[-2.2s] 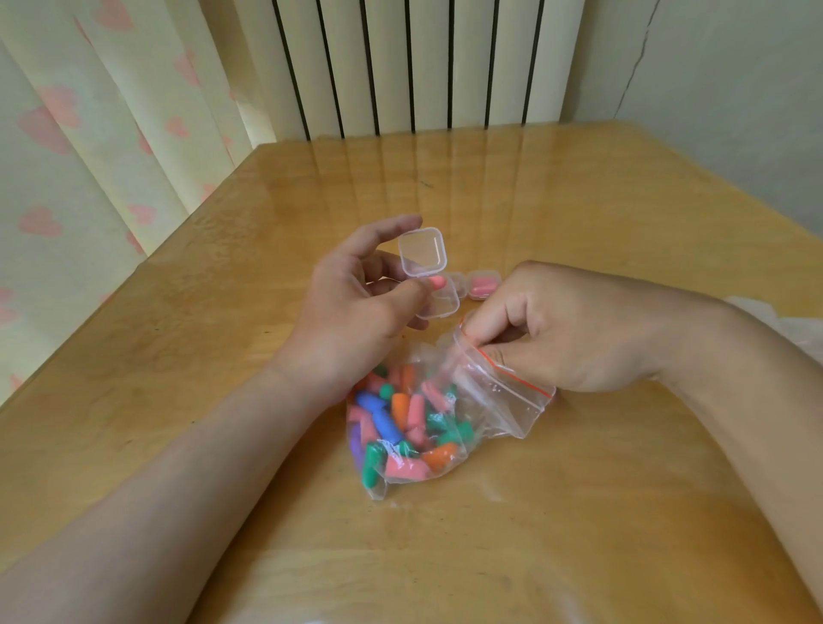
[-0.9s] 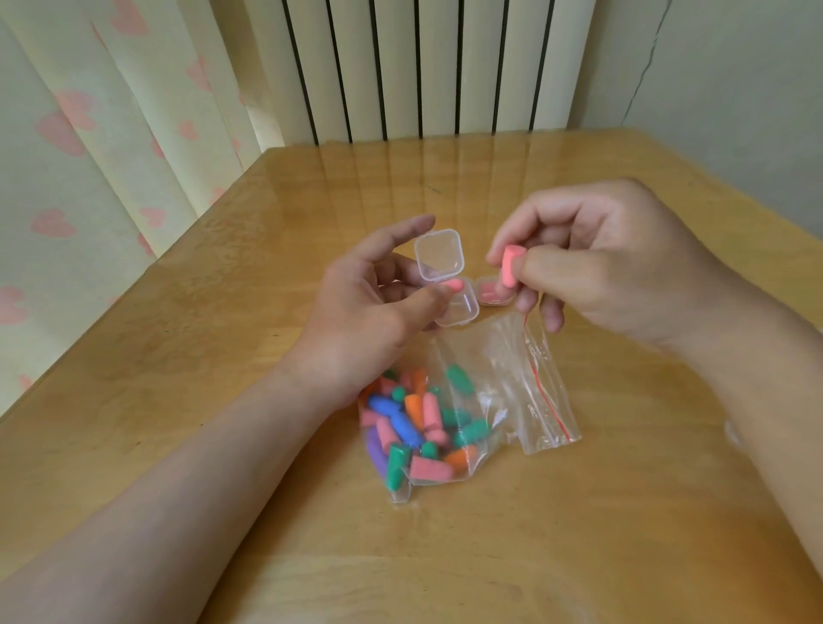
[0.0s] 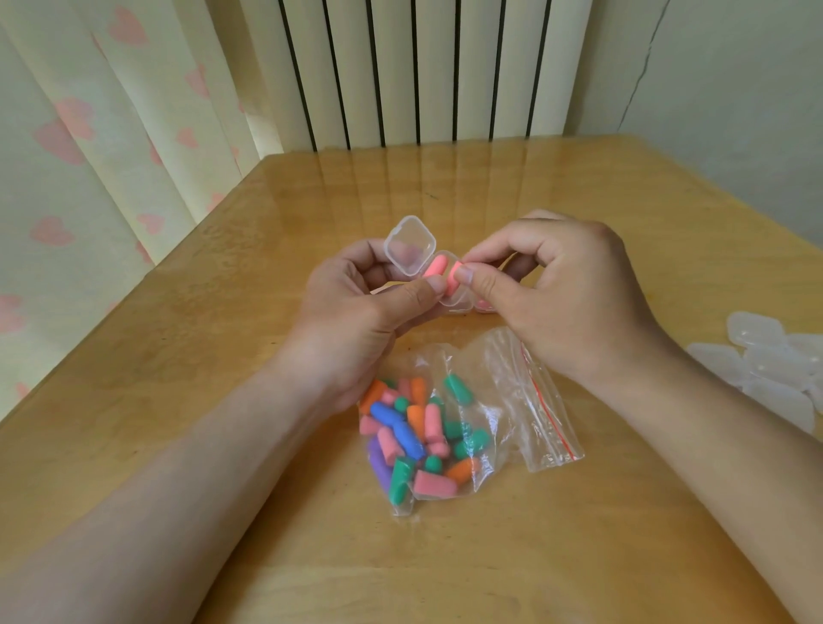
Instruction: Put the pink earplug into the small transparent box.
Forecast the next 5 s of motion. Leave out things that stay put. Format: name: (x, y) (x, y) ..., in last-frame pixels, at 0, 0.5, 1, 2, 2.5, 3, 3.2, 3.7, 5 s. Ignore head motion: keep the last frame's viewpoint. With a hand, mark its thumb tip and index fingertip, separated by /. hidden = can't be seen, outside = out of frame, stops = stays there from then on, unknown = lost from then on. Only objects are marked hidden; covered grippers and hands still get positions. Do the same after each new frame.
small transparent box: (435, 270) (433, 271) (442, 288) (455, 285) (457, 287) (460, 295) (504, 267) (529, 294) (515, 302)
pink earplug: (435, 268) (432, 271) (442, 289) hidden hidden hidden hidden hidden hidden
pink earplug: (454, 278) (449, 285) (446, 308) (455, 289) (457, 291) (460, 297) (505, 270) (528, 295) (515, 303)
left hand: (447, 287)/(425, 258) (456, 300)/(427, 261) (440, 304)/(445, 278) (447, 290)/(448, 272) (449, 290)/(448, 275) (451, 309)/(451, 279) (418, 294)/(428, 247) (379, 288)/(400, 243) (405, 299)/(433, 271)
right hand: (457, 269)/(459, 271) (450, 279)/(462, 281) (449, 322)/(443, 215) (458, 280)/(448, 278) (462, 280)/(453, 281) (454, 291)/(461, 291) (487, 267)/(502, 252) (533, 298)/(522, 276) (520, 293)/(514, 268)

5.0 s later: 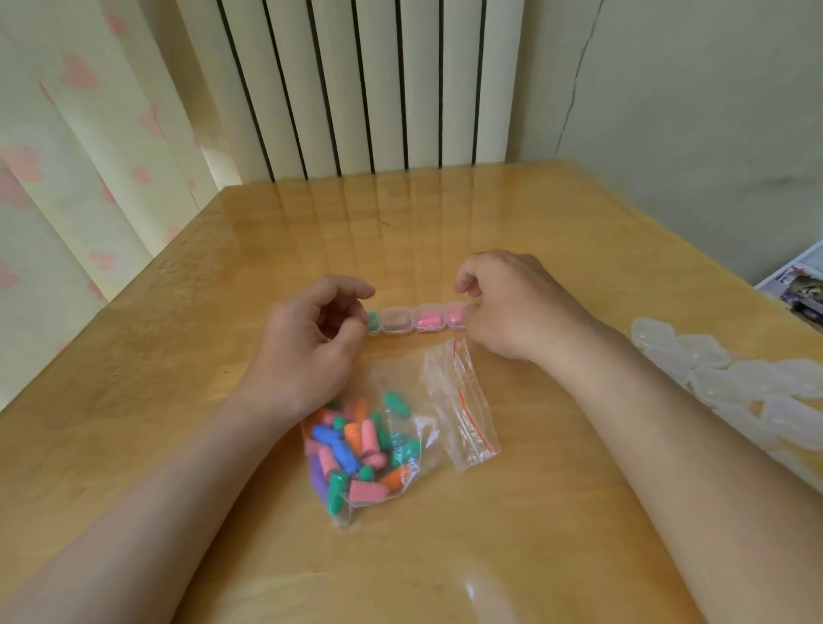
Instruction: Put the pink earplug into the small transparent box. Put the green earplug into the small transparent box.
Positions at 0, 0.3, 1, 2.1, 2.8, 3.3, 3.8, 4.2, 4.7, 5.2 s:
clear zip bag of earplugs: (396, 431) (396, 431) (396, 431) (396, 431) (396, 431) (396, 431) (396, 431) (396, 431) (401, 432) (382, 444)
small transparent box: hidden hidden (760, 480) (553, 303) (424, 281) (418, 290) (413, 288) (388, 286) (395, 305) (398, 308)
left hand: (354, 320)/(377, 294) (465, 298)/(488, 290) (794, 522)/(748, 467) (582, 318)/(555, 279) (429, 305)/(415, 253) (418, 303)/(414, 288) (410, 291)/(409, 286) (366, 260)/(370, 248) (374, 280)/(383, 261) (376, 283)/(387, 263)
right hand: (461, 309)/(456, 286) (539, 276)/(508, 265) (794, 494)/(798, 455) (582, 291)/(573, 289) (441, 293)/(433, 267) (423, 294)/(414, 274) (416, 305)/(409, 265) (399, 314)/(383, 263) (452, 387)/(456, 402) (393, 410)/(414, 422)

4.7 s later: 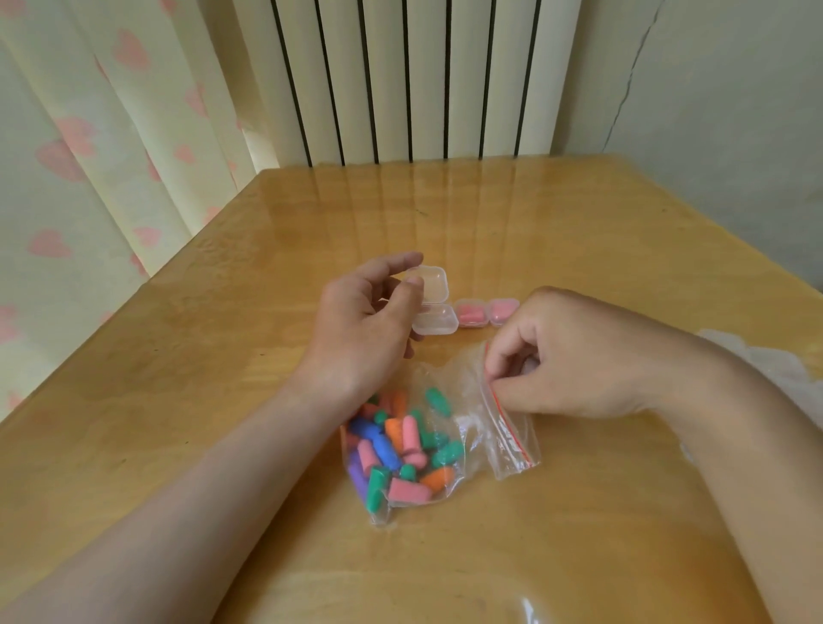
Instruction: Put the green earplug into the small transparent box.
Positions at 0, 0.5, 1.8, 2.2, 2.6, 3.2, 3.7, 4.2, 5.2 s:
clear zip bag of earplugs: (435, 435) (414, 446) (443, 435) (444, 422) (428, 438) (430, 438) (433, 427) (454, 429) (454, 429)
small transparent box: (432, 302) (434, 305) (453, 308) (437, 309) (436, 310) (438, 312) (437, 312) (441, 308) (445, 300)
green earplug: (438, 401) hidden (459, 317) (442, 319) (441, 319) (443, 321) (443, 321) (447, 317) (451, 308)
green earplug: hidden hidden hidden (455, 445) (455, 445) (455, 445) (463, 421) (495, 320) (453, 321)
left hand: (412, 275)/(422, 256) (413, 279)/(426, 258) (448, 310)/(453, 253) (437, 318)/(442, 250) (434, 316)/(442, 250) (434, 317)/(446, 255) (433, 319)/(444, 256) (439, 314)/(440, 252) (440, 313)/(444, 293)
right hand: (490, 392)/(495, 408) (427, 412)/(450, 426) (456, 323)/(437, 307) (505, 361)/(493, 354) (471, 430)/(469, 442) (481, 423)/(476, 445) (493, 397)/(498, 410) (504, 312)/(520, 314) (472, 308)/(449, 306)

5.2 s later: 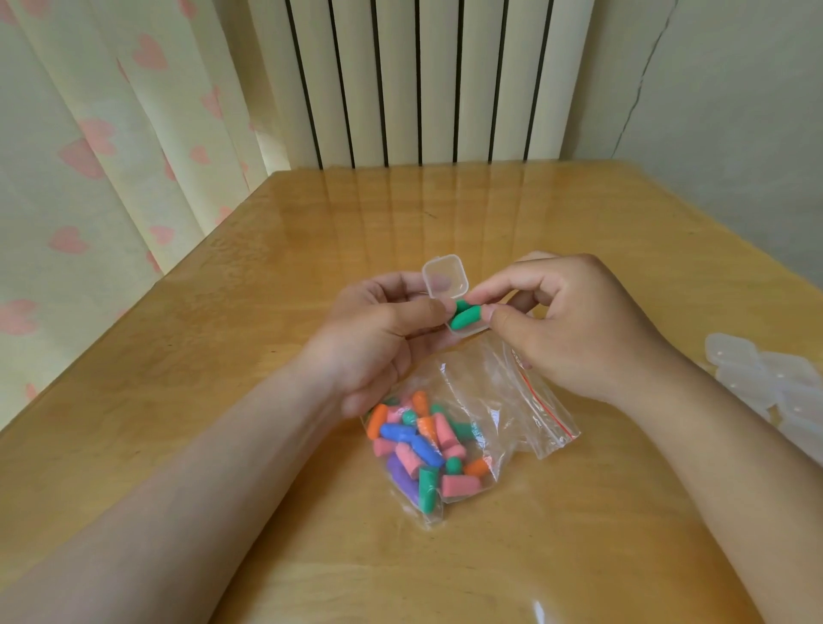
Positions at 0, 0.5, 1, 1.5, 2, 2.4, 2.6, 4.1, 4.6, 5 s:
small transparent box: (455, 299) (459, 298) (474, 301) (477, 302) (514, 279) (558, 305) (556, 314) (547, 317) (545, 316) (531, 318)
green earplug: (465, 318) (466, 315) (475, 304) (478, 303) (515, 280) (560, 306) (557, 315) (550, 317) (548, 316) (535, 317)
left hand: (451, 311)/(454, 292) (446, 306)/(460, 291) (471, 318)/(474, 293) (462, 309)/(466, 290) (435, 302)/(448, 259) (425, 306)/(447, 267) (425, 308)/(450, 271) (432, 317)/(456, 283) (438, 319)/(460, 283) (446, 306)/(463, 283)
right hand: (482, 307)/(460, 304) (463, 331)/(457, 227) (473, 310)/(465, 290) (470, 311)/(470, 298) (514, 294)/(508, 271) (575, 312)/(556, 292) (576, 321)/(557, 302) (564, 315)/(556, 306) (570, 317)/(551, 299) (561, 299)/(547, 292)

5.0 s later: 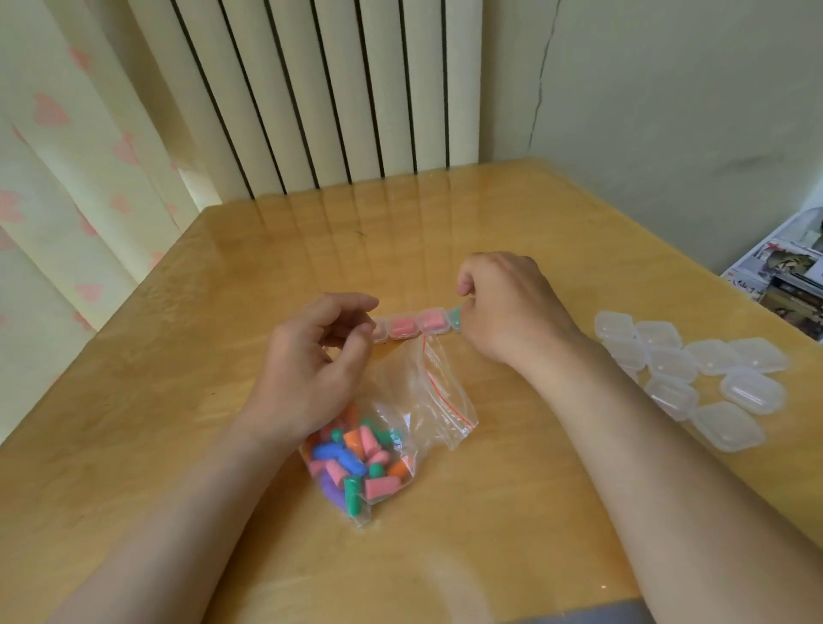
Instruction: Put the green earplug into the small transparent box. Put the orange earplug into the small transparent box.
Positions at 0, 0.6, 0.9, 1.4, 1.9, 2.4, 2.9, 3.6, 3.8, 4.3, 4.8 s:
clear zip bag of earplugs: (386, 427) (386, 427) (386, 427) (386, 427) (386, 427) (386, 427) (386, 427) (370, 442) (364, 445) (366, 456) (362, 463)
small transparent box: (457, 319) (475, 311) stops
green earplug: (457, 319) (474, 313) stops
small transparent box: (615, 325) (596, 356) (588, 340) (408, 290) (376, 290) (360, 303) (356, 303) (366, 326) stops
left hand: (370, 322)/(382, 299) (592, 374)/(603, 359) (589, 349)/(598, 321) (417, 312)/(407, 283) (380, 302)/(370, 286) (365, 306)/(358, 294) (344, 298)/(336, 271) (357, 317)/(364, 283) (355, 316)/(360, 282) (351, 323)/(358, 284) (347, 330)/(363, 289)
right hand: (478, 299)/(467, 294) (644, 275)/(619, 277) (656, 278)/(626, 279) (400, 295)/(411, 296) (374, 298)/(359, 278) (370, 318)/(349, 288) (391, 321)/(373, 293) (393, 386)/(367, 411) (379, 414)/(366, 421) (378, 424)/(380, 433) (373, 439)/(369, 436)

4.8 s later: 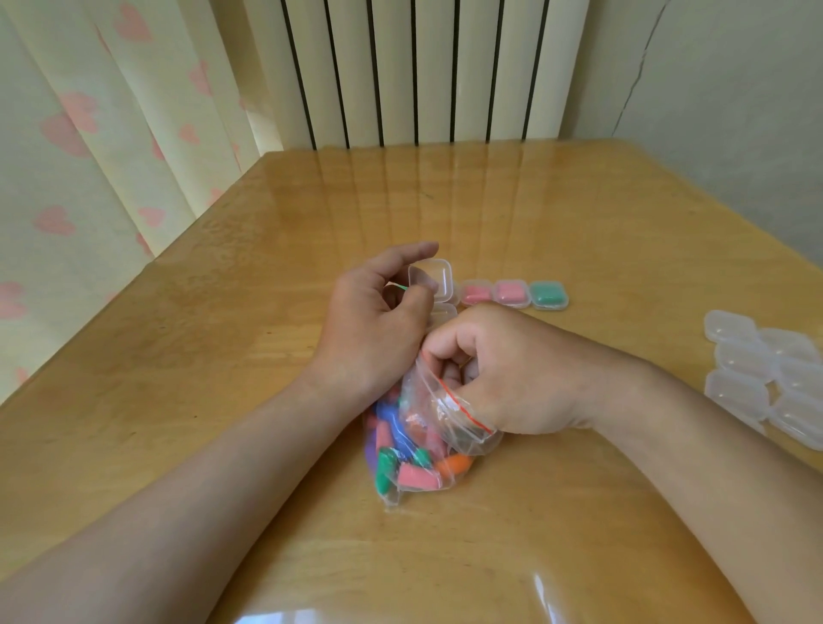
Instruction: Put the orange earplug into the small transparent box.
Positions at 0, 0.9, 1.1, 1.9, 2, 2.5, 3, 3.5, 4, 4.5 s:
clear zip bag of earplugs: (427, 435) (427, 391) (427, 391) (427, 391) (427, 391) (413, 382) (420, 395) (418, 392) (409, 396) (405, 402)
small transparent box: (435, 293) (431, 274) (448, 288) (463, 283) (464, 282) (418, 257) (424, 280) stops
orange earplug: hidden (483, 319) (490, 265) (452, 297) (448, 292) (428, 269) (433, 288) stops
orange earplug: (454, 464) (454, 464) (454, 464) (454, 464) (454, 464) (454, 464) (454, 464) (454, 464) (454, 464) (419, 427)
left hand: (414, 290)/(440, 247) (424, 262)/(424, 217) (444, 276)/(435, 221) (445, 284)/(451, 269) (454, 288)/(448, 267) (419, 265)/(410, 245) (426, 283)/(415, 262) (423, 284)/(415, 265) stops
right hand: (434, 411)/(432, 408) (493, 308)/(493, 312) (489, 269)/(503, 262) (458, 302)/(455, 299) (458, 304)/(453, 299) (467, 372)/(461, 379) (444, 377)/(434, 381) (445, 360)/(437, 369) (446, 378)/(440, 384) (428, 405)/(431, 403)

